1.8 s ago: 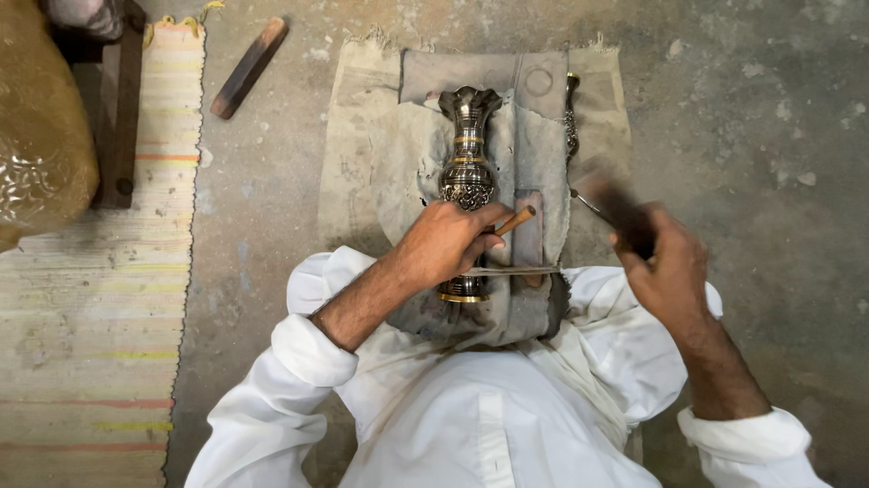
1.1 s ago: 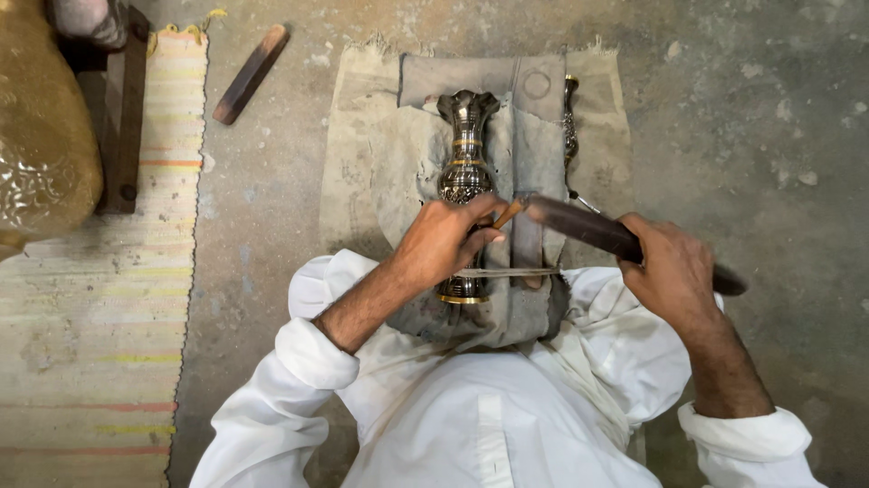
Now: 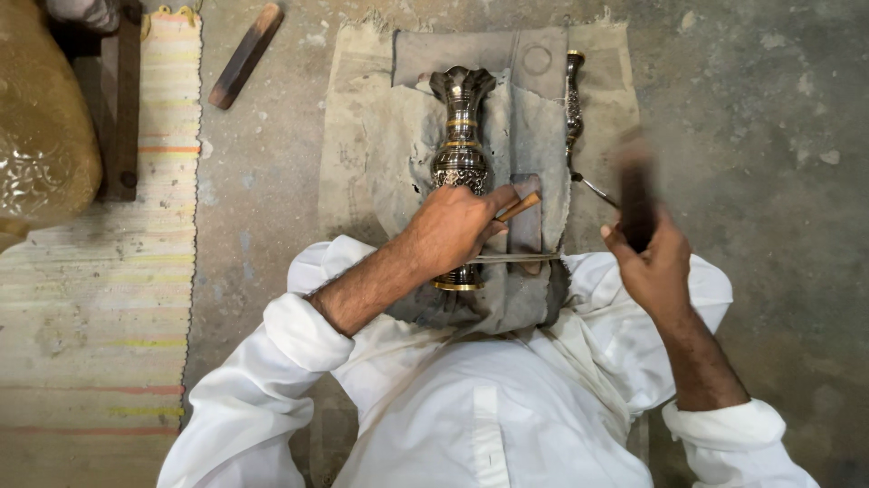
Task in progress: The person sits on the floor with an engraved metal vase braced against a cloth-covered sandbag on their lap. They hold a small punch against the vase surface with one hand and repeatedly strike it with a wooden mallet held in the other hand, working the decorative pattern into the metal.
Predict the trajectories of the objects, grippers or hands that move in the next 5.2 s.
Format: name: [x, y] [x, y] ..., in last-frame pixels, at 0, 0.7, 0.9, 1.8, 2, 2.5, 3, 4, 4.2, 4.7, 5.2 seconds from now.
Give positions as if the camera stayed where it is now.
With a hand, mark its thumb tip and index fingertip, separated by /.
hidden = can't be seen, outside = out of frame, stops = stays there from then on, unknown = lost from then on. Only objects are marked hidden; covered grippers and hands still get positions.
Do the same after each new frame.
long dark wooden mallet stick: [637, 201] [616, 224] [648, 198] [577, 226] [602, 214] [647, 181] [627, 197] [636, 233] [598, 220] [483, 290] [484, 249]
small orange-brown punch: [515, 210] [515, 209] [514, 207] [510, 200] [514, 200] [514, 200] [512, 201] [509, 201] [463, 172] [416, 212] [411, 198]
left hand: [505, 230]/[513, 194] [503, 229]/[515, 192] [504, 227]/[515, 192] [501, 221]/[506, 189] [503, 220]/[513, 188] [503, 221]/[508, 188] [500, 220]/[507, 188] [499, 218]/[505, 191] [468, 197]/[459, 166] [437, 224]/[425, 207] [427, 218]/[422, 195]
right hand: [604, 227]/[626, 216] [611, 244]/[620, 222] [616, 234]/[632, 218] [569, 262]/[581, 246] [585, 237]/[605, 220] [613, 220]/[634, 197] [610, 225]/[631, 207] [628, 249]/[628, 216] [590, 259]/[606, 243] [498, 294]/[500, 273] [490, 270]/[508, 257]

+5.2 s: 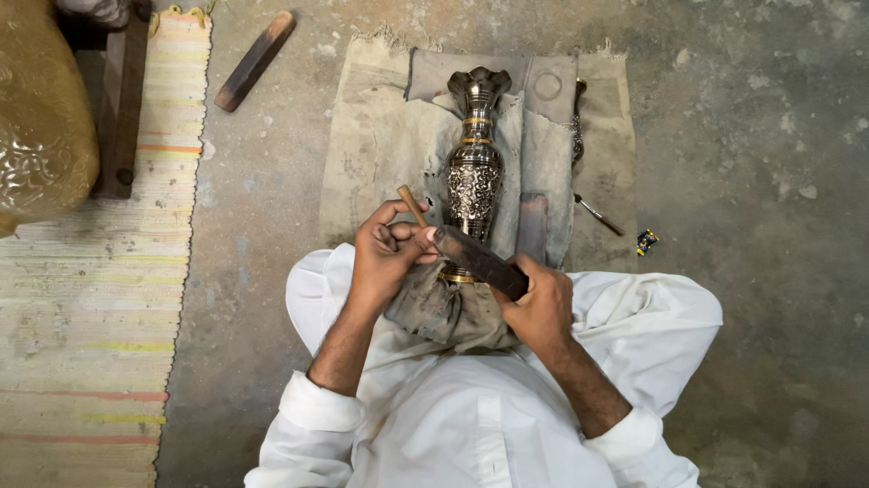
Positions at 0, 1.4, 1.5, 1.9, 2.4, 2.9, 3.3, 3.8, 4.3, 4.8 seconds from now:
long dark wooden mallet stick: [485, 264] [634, 210] [633, 206] [620, 167] [631, 188] [627, 180] [625, 173] [601, 155] [586, 148] [585, 147]
small orange-brown punch: [415, 210] [498, 210] [497, 212] [494, 209] [487, 212] [481, 213] [471, 215] [462, 216] [456, 215] [447, 217]
left hand: [431, 231]/[427, 208] [493, 231]/[494, 201] [494, 232]/[496, 201] [488, 232]/[488, 201] [483, 233]/[483, 199] [481, 233]/[479, 200] [472, 231]/[472, 203] [465, 233]/[464, 202] [462, 230]/[457, 204] [457, 229]/[451, 201]
right hand: [490, 285]/[508, 273] [626, 223]/[628, 192] [624, 220]/[625, 188] [623, 205]/[632, 180] [619, 191]/[624, 172] [614, 186]/[610, 162] [606, 180]/[599, 157] [595, 169]/[591, 139] [585, 153]/[578, 138] [585, 159]/[574, 133]

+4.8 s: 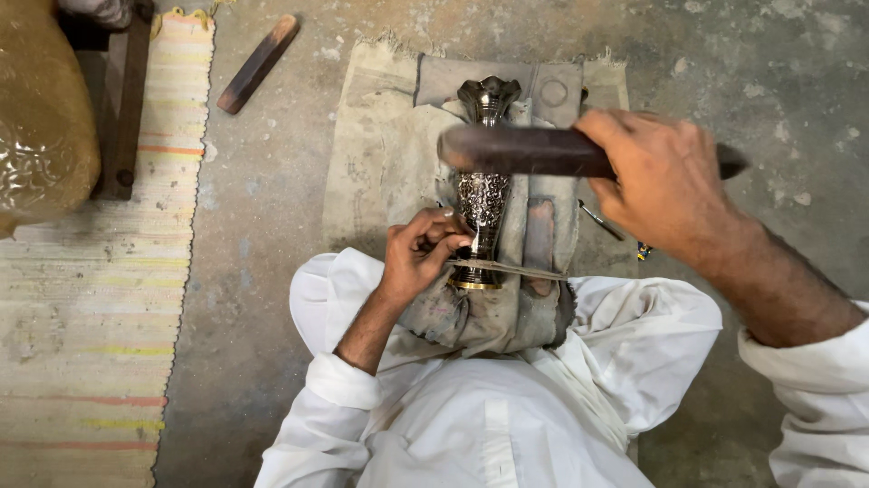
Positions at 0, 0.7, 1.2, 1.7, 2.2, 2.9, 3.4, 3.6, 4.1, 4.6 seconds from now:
long dark wooden mallet stick: [592, 153] [636, 170] [785, 399] [670, 319] [613, 198] [622, 188] [642, 210] [641, 202] [650, 213] [665, 214]
small orange-brown punch: [452, 221] [489, 213] [450, 212] [479, 213] [490, 218] [492, 216] [494, 219] [499, 217] [498, 220] [489, 210]
left hand: [462, 233]/[456, 206] [491, 233]/[493, 198] [466, 227]/[456, 203] [480, 231]/[484, 197] [490, 236]/[496, 201] [487, 237]/[494, 204] [488, 236]/[495, 206] [489, 236]/[498, 201] [487, 237]/[499, 208] [489, 229]/[499, 194]
right hand: [592, 165]/[581, 140] [593, 210]/[609, 196] [833, 362]/[806, 354] [647, 327]/[645, 311] [607, 221]/[630, 197] [625, 215]/[638, 185] [632, 223]/[629, 196] [633, 219]/[635, 185] [637, 222]/[641, 197] [648, 231]/[638, 198]

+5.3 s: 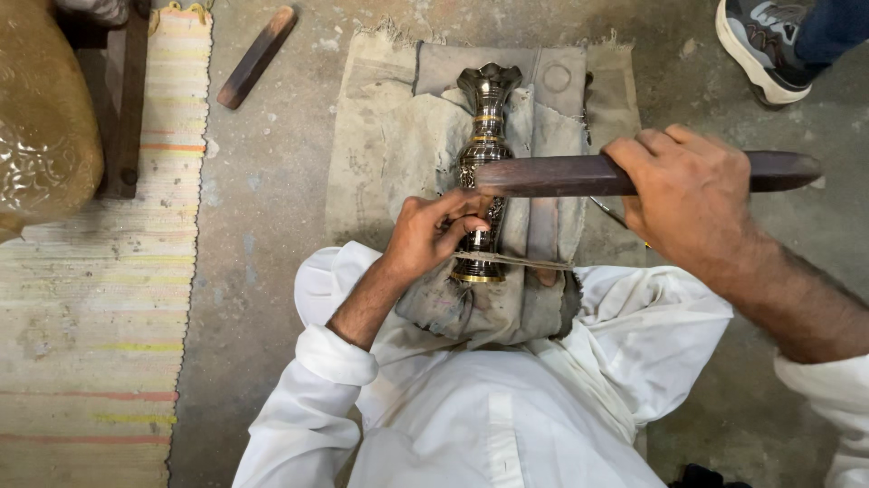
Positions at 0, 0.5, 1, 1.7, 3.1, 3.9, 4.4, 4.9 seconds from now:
long dark wooden mallet stick: [648, 174] [630, 165] [620, 155] [670, 172] [627, 152] [625, 141] [621, 134] [612, 127]
small orange-brown punch: [482, 206] [484, 209] [485, 210] [465, 192] [494, 192] [486, 194] [479, 196] [467, 198]
left hand: [483, 224]/[484, 194] [475, 223]/[485, 192] [471, 224]/[486, 193] [471, 207]/[468, 179] [497, 212]/[493, 181] [487, 212]/[486, 180] [470, 211]/[482, 178] [471, 209]/[472, 173]
right hand: [629, 185]/[620, 161] [620, 176]/[616, 152] [621, 171]/[626, 146] [647, 198]/[636, 162] [634, 180]/[640, 148] [635, 164]/[638, 130] [620, 157]/[629, 123] [608, 148]/[609, 113]

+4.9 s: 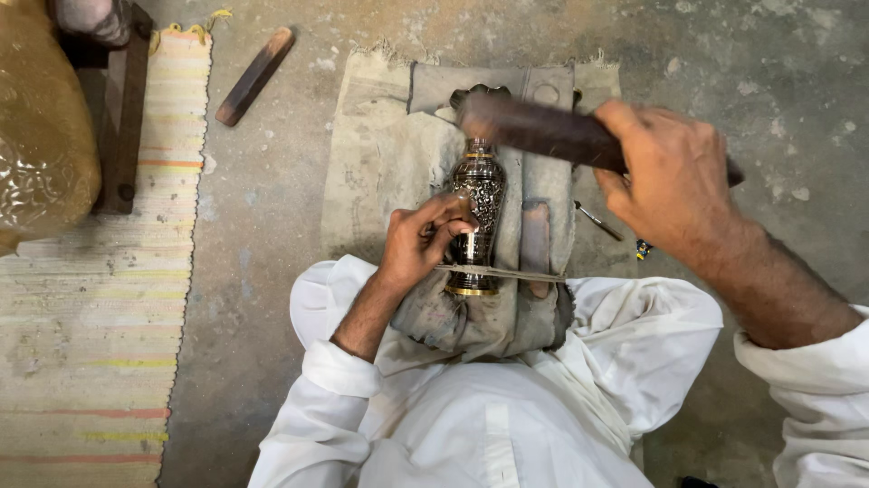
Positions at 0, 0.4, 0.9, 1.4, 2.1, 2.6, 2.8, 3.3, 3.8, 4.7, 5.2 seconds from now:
long dark wooden mallet stick: [600, 142] [632, 157] [490, 298] [503, 259] [611, 220] [633, 213] [632, 213] [633, 202] [633, 192] [603, 165] [615, 169]
small orange-brown punch: [462, 211] [454, 210] [394, 223] [424, 213] [499, 221] [495, 223] [491, 224] [484, 226] [477, 226] [458, 227] [442, 224]
left hand: [466, 222]/[466, 187] [463, 219]/[463, 190] [414, 233]/[403, 215] [439, 234]/[431, 208] [499, 241]/[497, 211] [491, 246]/[487, 219] [488, 245]/[486, 216] [484, 245]/[482, 216] [474, 246]/[474, 215] [461, 234]/[467, 208] [448, 226]/[443, 204]
right hand: [596, 162]/[596, 129] [605, 163]/[591, 146] [499, 305]/[505, 286] [496, 297]/[513, 277] [614, 242]/[626, 208] [617, 226]/[617, 190] [617, 227]/[619, 196] [612, 216]/[617, 190] [614, 196]/[612, 175] [587, 171]/[579, 150] [584, 180]/[573, 157]

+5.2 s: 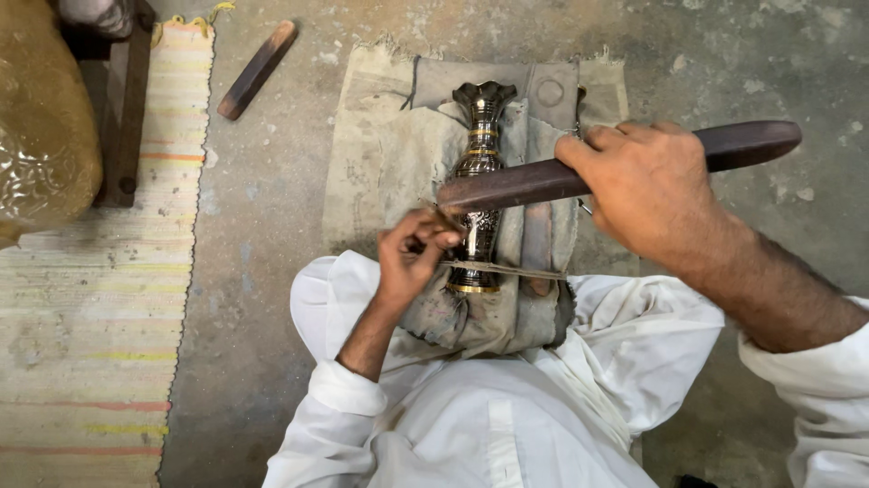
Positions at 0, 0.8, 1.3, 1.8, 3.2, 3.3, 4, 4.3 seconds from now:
long dark wooden mallet stick: [619, 167] [600, 152] [631, 153] [606, 153] [602, 156] [646, 177] [615, 161] [650, 183]
small orange-brown punch: [444, 221] [460, 217] [461, 220] [461, 220] [486, 212] [485, 217] stops
left hand: [450, 223]/[445, 200] [470, 224]/[466, 196] [470, 226]/[468, 201] [467, 228]/[469, 200] [483, 233]/[484, 201] [484, 234]/[486, 205] stops
right hand: [588, 177]/[576, 154] [599, 172]/[598, 139] [603, 164]/[589, 140] [599, 162]/[588, 139] [610, 173]/[613, 152] [623, 183]/[621, 164] stops

